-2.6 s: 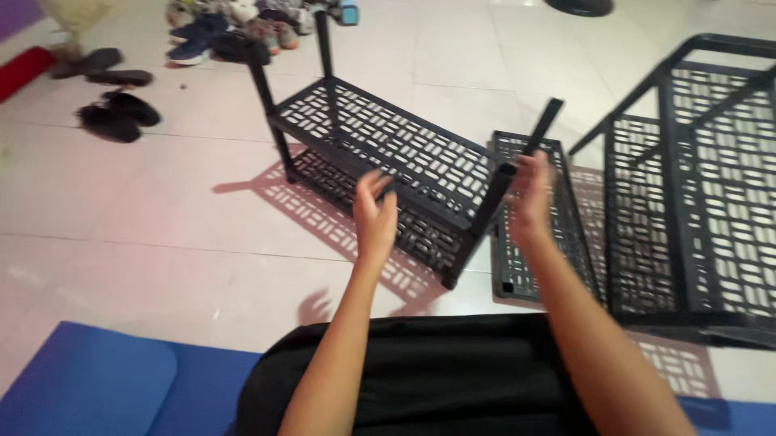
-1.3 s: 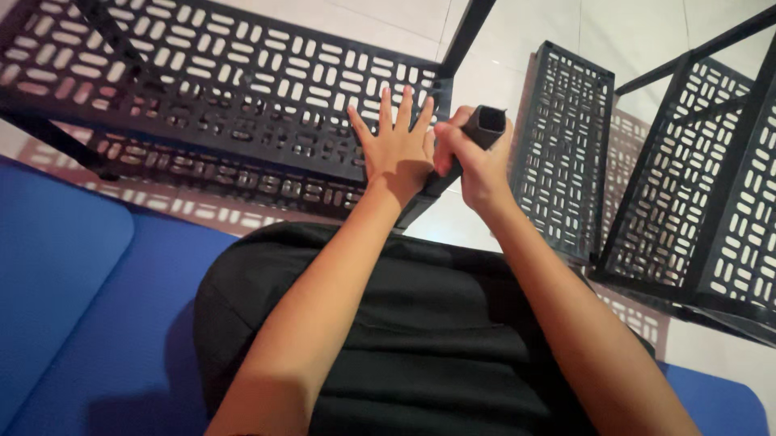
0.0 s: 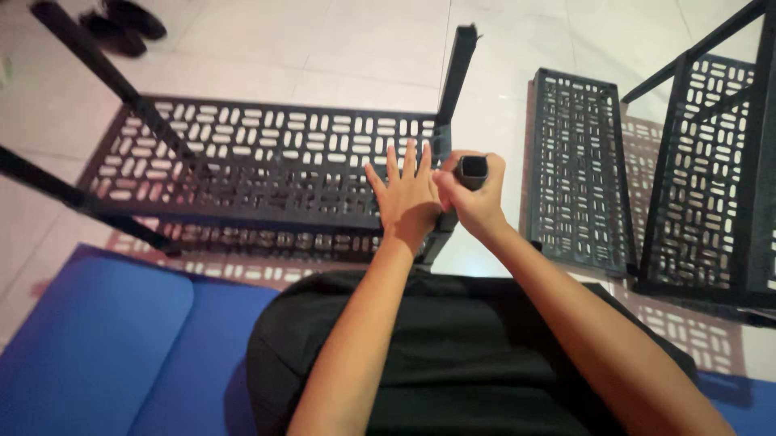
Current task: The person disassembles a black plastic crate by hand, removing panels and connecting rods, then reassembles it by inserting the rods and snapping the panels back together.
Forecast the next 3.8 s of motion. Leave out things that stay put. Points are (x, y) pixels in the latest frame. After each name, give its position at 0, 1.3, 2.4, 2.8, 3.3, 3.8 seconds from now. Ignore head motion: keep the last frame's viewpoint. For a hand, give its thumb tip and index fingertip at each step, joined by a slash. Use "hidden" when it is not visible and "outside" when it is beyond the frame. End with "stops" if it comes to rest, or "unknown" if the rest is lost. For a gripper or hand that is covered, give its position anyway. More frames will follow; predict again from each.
black plastic two-tier rack: (267, 176) (361, 169) (323, 151) (329, 140) (329, 139) (323, 143)
black square plastic rod: (463, 188) outside hidden hidden hidden hidden
black square plastic rod: (456, 73) (456, 73) (506, 91) (520, 86) stops
left hand: (435, 181)/(424, 147) (460, 181)/(450, 146) (494, 182)/(478, 146) (505, 179)/(497, 140) stops
right hand: (437, 168)/(444, 186) (627, 369)/(646, 379) (510, 43)/(546, 30) (512, 35)/(521, 52) (522, 33)/(524, 49) (520, 32)/(526, 45)

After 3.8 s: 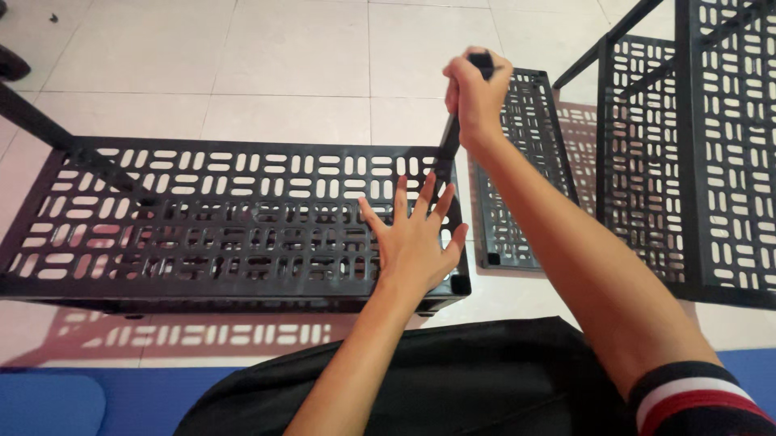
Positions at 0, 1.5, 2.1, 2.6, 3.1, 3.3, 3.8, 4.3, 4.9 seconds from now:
black plastic two-tier rack: (242, 224) (239, 230) (318, 259) (270, 302) (264, 254) (274, 231) (266, 254) (360, 226) (293, 230)
black square plastic rod: (461, 109) hidden outside hidden hidden hidden hidden hidden hidden
black square plastic rod: outside outside outside outside outside outside outside (344, 374) (369, 333)
left hand: (462, 230)/(449, 187) (457, 235)/(446, 193) (452, 327)/(453, 245) (354, 288)/(332, 210) (248, 228)/(233, 209) (317, 238)/(271, 204) outside (336, 284)/(367, 295) (325, 257)/(363, 244)

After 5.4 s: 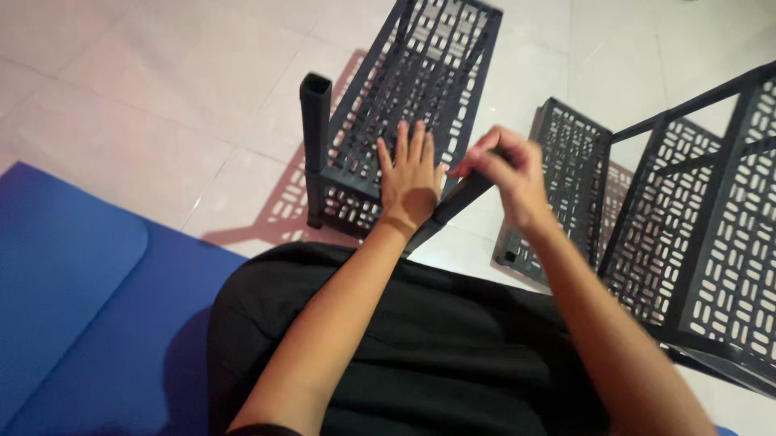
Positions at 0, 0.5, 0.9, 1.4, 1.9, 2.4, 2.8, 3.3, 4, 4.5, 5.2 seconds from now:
black plastic two-tier rack: (406, 109) (394, 119) (396, 122) (399, 110) (407, 112) (412, 112) (424, 104) (476, 132) (466, 125) (466, 112) (464, 117)
black square plastic rod: (470, 188) (457, 189) (463, 186) (463, 178) (467, 184) (593, 146) (657, 282) outside hidden hidden hidden
black square plastic rod: (315, 124) (315, 124) (315, 124) (315, 124) (315, 124) (315, 124) (315, 124) (315, 124) (381, 148) (448, 186) (450, 188)
left hand: (443, 167)/(427, 134) (435, 159)/(411, 126) (431, 161)/(416, 130) (431, 158)/(418, 129) (434, 160)/(421, 131) (438, 164)/(426, 133) (454, 170)/(440, 138) (514, 250)/(519, 214) (363, 87)/(400, 95) (440, 158)/(396, 134) (434, 140)/(411, 152)
right hand: (472, 151)/(476, 158) (469, 136)/(473, 162) (470, 135)/(476, 164) (472, 125)/(477, 154) (480, 129)/(481, 157) (672, 69)/(665, 110) (725, 258)/(729, 256) outside (526, 213)/(541, 176) (430, 165)/(443, 162) (434, 148)/(443, 170)

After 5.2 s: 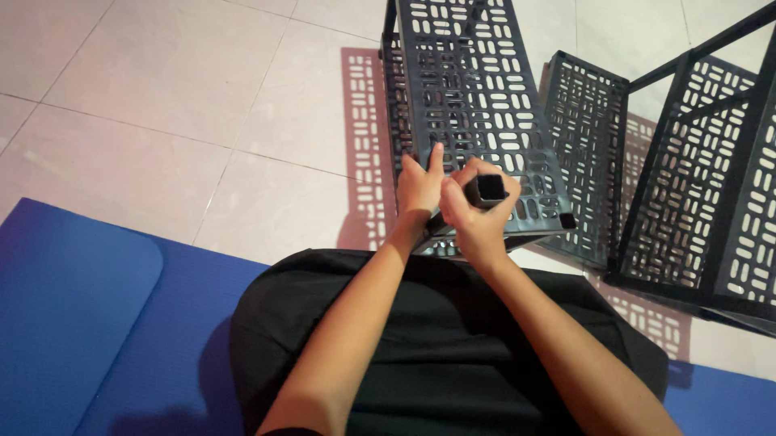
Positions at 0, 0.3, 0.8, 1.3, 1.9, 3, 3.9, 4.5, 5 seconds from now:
black plastic two-tier rack: (473, 115) (473, 114) (473, 114) (478, 114) (483, 102) (471, 112) (450, 97) (444, 98) (422, 108)
black square plastic rod: (467, 203) (465, 203) (463, 203) (469, 199) (467, 204) (716, 304) hidden hidden hidden
left hand: (442, 147)/(417, 158) (441, 149)/(423, 164) (438, 148)/(425, 167) (442, 151)/(425, 167) (449, 154)/(432, 174) (434, 147)/(407, 161) (438, 146)/(431, 129) (480, 207)/(464, 179) (461, 214)/(476, 184)
right hand: (446, 174)/(460, 199) (448, 176)/(458, 197) (446, 180)/(453, 197) (451, 175)/(461, 194) (454, 169)/(462, 194) (721, 256)/(731, 271) (496, 212)/(506, 173) (475, 222)/(475, 139) (485, 213)/(496, 118)

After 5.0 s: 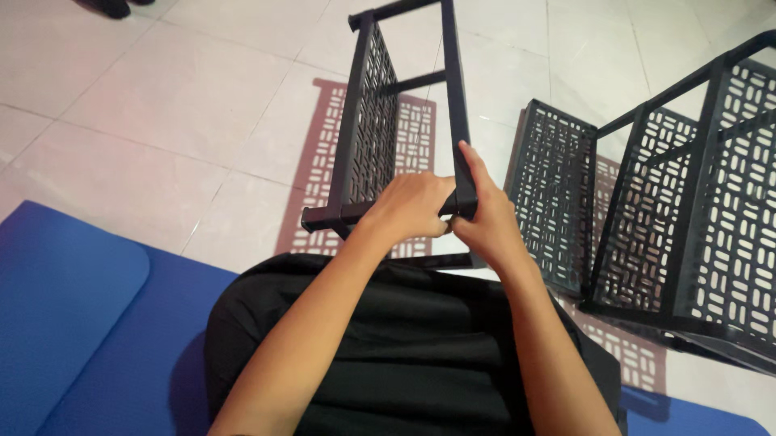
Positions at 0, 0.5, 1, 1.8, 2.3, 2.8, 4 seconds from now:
black plastic two-tier rack: (406, 133) (411, 138) (415, 141) (403, 142) (401, 145) (403, 145) (392, 178)
left hand: (439, 222)/(452, 197) (436, 216)/(444, 201) (434, 219)/(438, 206) (427, 224)/(425, 215) (426, 223)/(423, 218) (425, 224)/(424, 218) (439, 233)/(444, 215)
right hand: (459, 221)/(466, 142) (461, 217)/(465, 141) (462, 225)/(468, 146) (437, 227)/(436, 195) (439, 224)/(439, 197) (441, 228)/(439, 200) (442, 225)/(464, 203)

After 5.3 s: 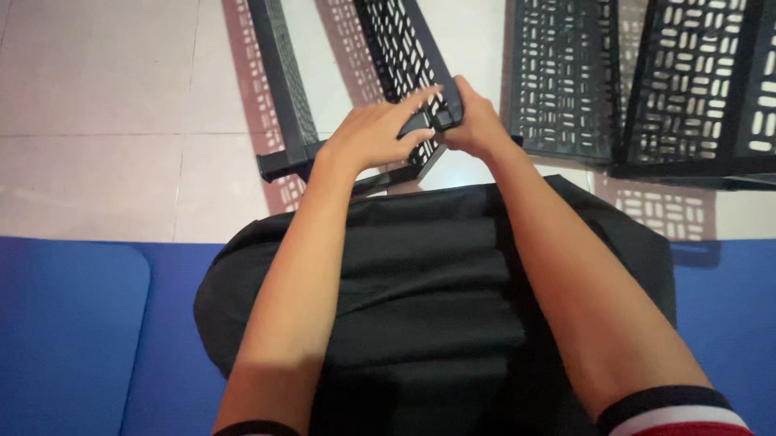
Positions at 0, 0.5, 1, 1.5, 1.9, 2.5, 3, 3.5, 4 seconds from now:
black plastic two-tier rack: (346, 79) (345, 62) (335, 22) outside outside outside outside (363, 34) (352, 14)
left hand: (430, 133)/(438, 93) (429, 120)/(416, 108) (366, 58)/(355, 42) (280, 38)/(294, 31) (270, 24)/(290, 22) (273, 25)/(294, 20) (241, 53)/(239, 60) (227, 70)/(220, 89) (244, 82)/(205, 98)
right hand: (436, 130)/(449, 89) (426, 138)/(439, 83) (441, 133)/(482, 89) (483, 26)/(477, 38) outside/(488, 12) outside/(494, 28) (442, 50)/(411, 77) (341, 179)/(336, 152) (424, 24)/(409, 37)

